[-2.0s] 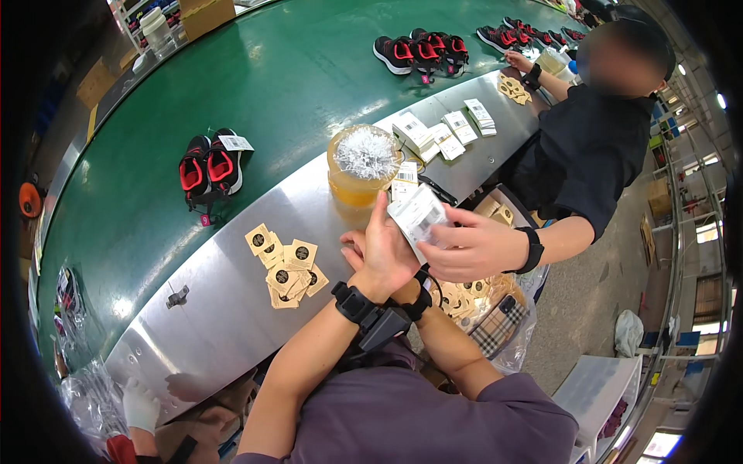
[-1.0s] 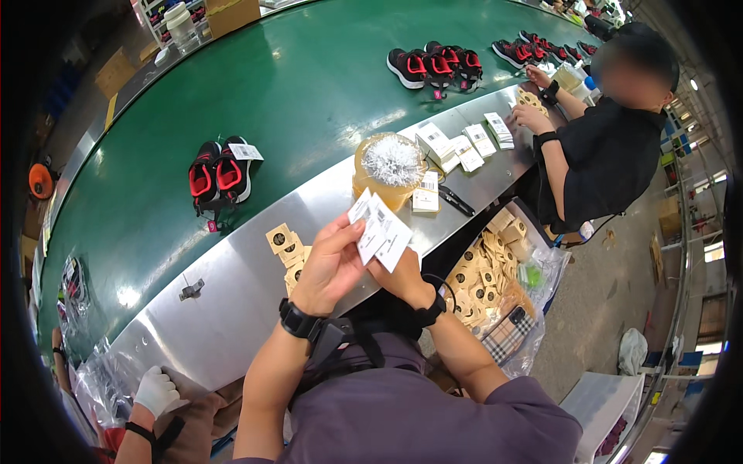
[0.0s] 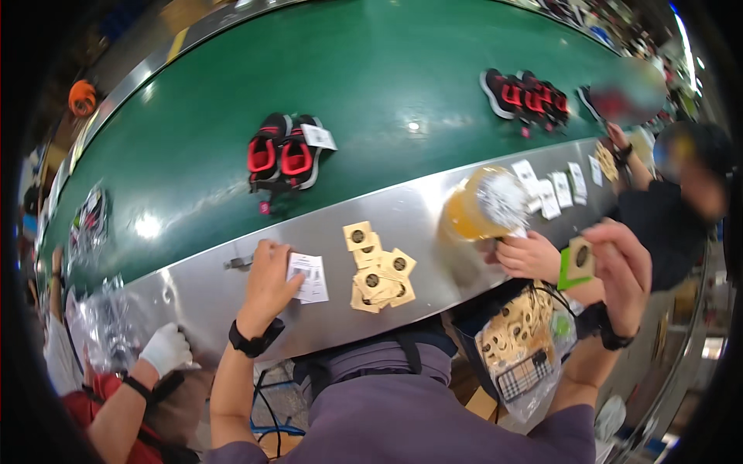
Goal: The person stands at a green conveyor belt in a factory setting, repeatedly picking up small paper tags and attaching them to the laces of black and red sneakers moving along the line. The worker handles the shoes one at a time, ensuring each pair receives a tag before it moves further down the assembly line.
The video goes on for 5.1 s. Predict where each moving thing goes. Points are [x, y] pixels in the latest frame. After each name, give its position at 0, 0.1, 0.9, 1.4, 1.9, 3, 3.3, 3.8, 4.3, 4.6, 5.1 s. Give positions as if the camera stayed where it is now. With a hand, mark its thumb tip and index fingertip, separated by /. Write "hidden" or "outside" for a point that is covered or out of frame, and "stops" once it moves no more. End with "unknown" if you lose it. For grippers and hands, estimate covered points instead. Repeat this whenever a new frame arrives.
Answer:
black and red sneaker pair: [509, 95] [509, 95] [497, 91] [393, 111] [348, 123] [282, 152] stops
green, white and brown tag bundle: [577, 263] [569, 254] [560, 318] [498, 294] hidden hidden [339, 101] [334, 114] [325, 116] [320, 121] [304, 131]
left hand: [296, 271]/[289, 245] [303, 258]/[295, 233] [517, 126]/[516, 111] [399, 150]/[395, 135] [367, 130]/[359, 121] [334, 113]/[338, 111] [328, 103]/[334, 106] [329, 108]/[328, 94] [318, 119]/[318, 102] [315, 120]/[316, 104] [293, 241]/[277, 241]
right hand: [601, 251]/[585, 237] [613, 246]/[597, 236] [566, 341]/[556, 331] [491, 296]/[472, 277] [397, 151]/[397, 142] [357, 94]/[364, 97] [349, 86]/[344, 86] [334, 101]/[334, 97] [323, 111]/[324, 103] [320, 115]/[328, 108] [399, 260]/[394, 236]

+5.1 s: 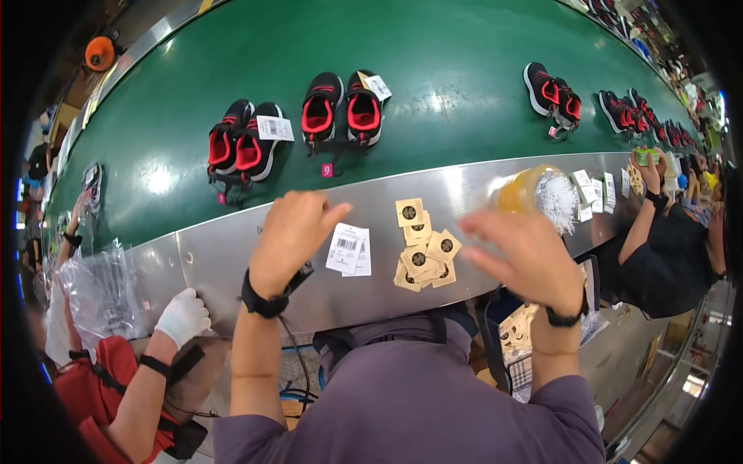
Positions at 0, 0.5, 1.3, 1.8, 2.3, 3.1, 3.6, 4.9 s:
white and green barcode tag: [345, 248] [350, 244] [486, 264] [497, 261] [502, 280] [484, 243] [502, 244] [634, 169]
left hand: [346, 212]/[324, 210] [346, 245]/[329, 242] [483, 259]/[482, 247] [491, 263]/[493, 255] [489, 281]/[493, 273] [481, 240]/[477, 224] [492, 248]/[490, 236] [534, 209]/[532, 202]
right hand: [470, 249]/[468, 224] [450, 248]/[462, 236] [512, 244]/[509, 236] [611, 220]/[611, 217] [520, 261]/[516, 252] [516, 249]/[521, 229] [509, 248]/[522, 225] [652, 153]/[646, 141]

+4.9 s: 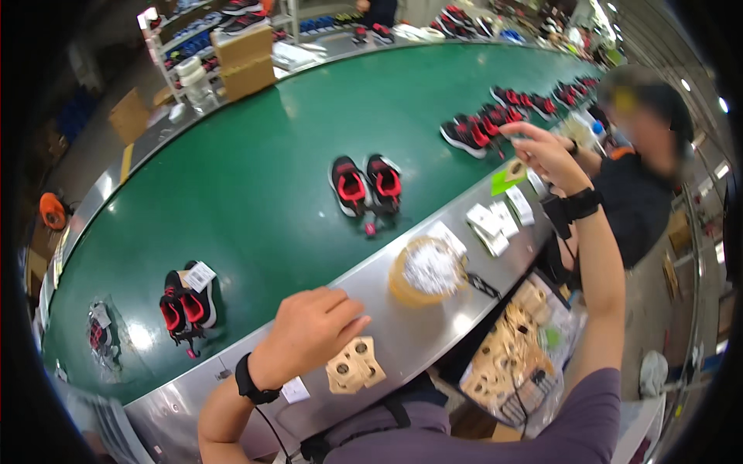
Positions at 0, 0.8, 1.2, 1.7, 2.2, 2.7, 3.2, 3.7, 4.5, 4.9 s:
black and red sneaker pair: [366, 186] [366, 186] [366, 181] [342, 191] [336, 195] [299, 218] [246, 260] [212, 276] stops
black and red sneaker pair: [467, 135] [472, 140] [432, 153] [381, 161] [388, 154] [331, 184] [284, 189] stops
white and green barcode tag: [509, 176] hidden hidden [369, 171] [376, 174] [329, 194] [378, 172] [373, 200] [351, 194] [338, 189]
left hand: [364, 323]/[354, 318] [343, 267]/[336, 258] [392, 199]/[392, 171] [364, 202]/[365, 179] [385, 220]/[374, 186] [339, 242]/[326, 229] [275, 244]/[264, 238] [348, 193]/[350, 195] [333, 193]/[334, 192] [325, 180]/[330, 180]
right hand: [518, 143]/[505, 135] [490, 144]/[498, 138] [445, 159]/[459, 156] [399, 172]/[412, 168] [413, 154]/[425, 153] [366, 188]/[383, 191] [389, 163]/[373, 165] [368, 186]/[366, 187] [343, 182]/[345, 172] [338, 166]/[332, 169]

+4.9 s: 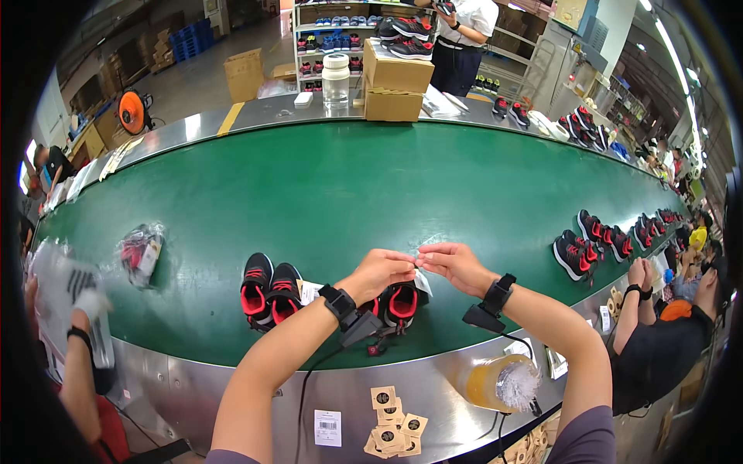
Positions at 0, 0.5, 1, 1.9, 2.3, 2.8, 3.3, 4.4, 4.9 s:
white and green barcode tag: [423, 282] [412, 283] [405, 284] [388, 309] stops
white and green barcode tag: [327, 428] [327, 428] [327, 428] [327, 428] [327, 428] [341, 419] [355, 423] [482, 438] [521, 402]
left hand: [411, 260]/[415, 261] [412, 265]/[407, 253] [404, 265]/[398, 252] [399, 279]/[397, 269] [369, 388]/[363, 382] [352, 422]/[324, 410] [353, 414]/[358, 406] [472, 433]/[478, 425] [501, 403]/[509, 400]
right hand: [429, 253]/[421, 250] [417, 257]/[417, 253] [411, 259]/[414, 254] [465, 229]/[463, 228] [638, 422]/[634, 414] [439, 419]/[443, 413] [431, 418]/[442, 411] [535, 398]/[545, 391] [522, 397]/[532, 387]

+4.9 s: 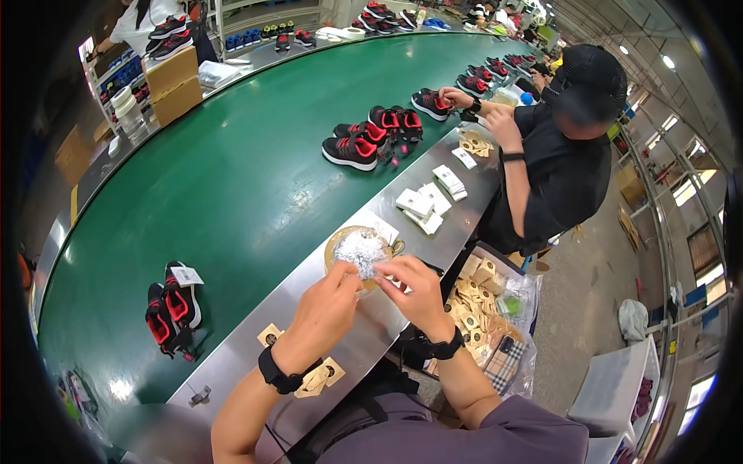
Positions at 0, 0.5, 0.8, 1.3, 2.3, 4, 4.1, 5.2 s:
white and green barcode tag: [367, 284] hidden hidden hidden hidden [351, 257] [362, 252] [376, 285]
left hand: [354, 296]/[357, 289] [366, 297]/[365, 292] [357, 298]/[357, 293] [378, 297]/[377, 292] [383, 295]/[382, 285] [342, 267]/[334, 261] [348, 269]/[340, 262] [367, 303]/[364, 294]
right hand: [381, 278]/[379, 262] [386, 278]/[383, 265] [385, 277]/[383, 269] [391, 269]/[391, 260] [400, 261]/[398, 254] [398, 276]/[396, 238] [400, 276]/[400, 238] [390, 292]/[385, 260]

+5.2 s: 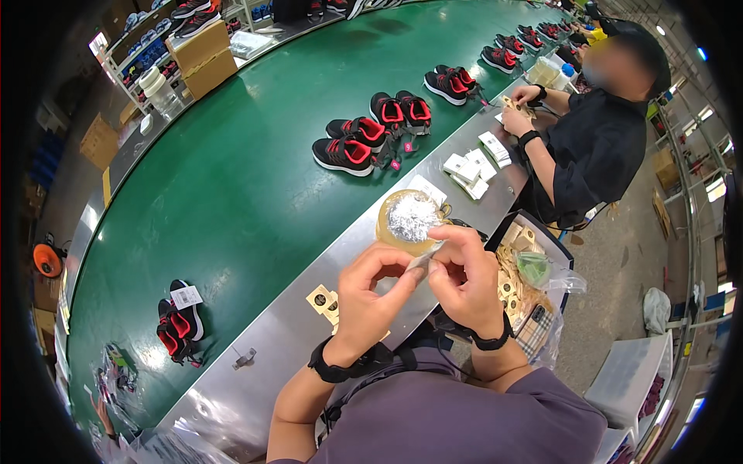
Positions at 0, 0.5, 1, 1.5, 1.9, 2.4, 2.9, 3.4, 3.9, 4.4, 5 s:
black and red sneaker pair: [348, 146] [348, 146] [348, 146] [351, 155] [342, 160] [285, 218] [265, 244] [251, 247] [229, 263] stops
white and green barcode tag: [425, 256] [374, 292] [388, 302] [399, 311] [408, 317] hidden hidden hidden [290, 205] [283, 220] [247, 245]
left hand: [414, 273]/[413, 264] [397, 328]/[399, 322] [344, 158]/[338, 154] [363, 170]/[360, 141] [361, 163]/[346, 163] [291, 245]/[284, 239] [279, 269]/[271, 260] [257, 246]/[256, 245] [247, 243]/[247, 244] [245, 250]/[245, 251] [238, 250]/[239, 243]
right hand: [437, 262]/[434, 232] [414, 301]/[412, 292] [388, 343]/[386, 337] [392, 352]/[394, 347] [393, 350]/[390, 344] [344, 309]/[338, 306] [306, 248]/[304, 241] [293, 222]/[296, 225] [275, 221]/[273, 217] [258, 245]/[259, 242] [240, 228]/[240, 222]

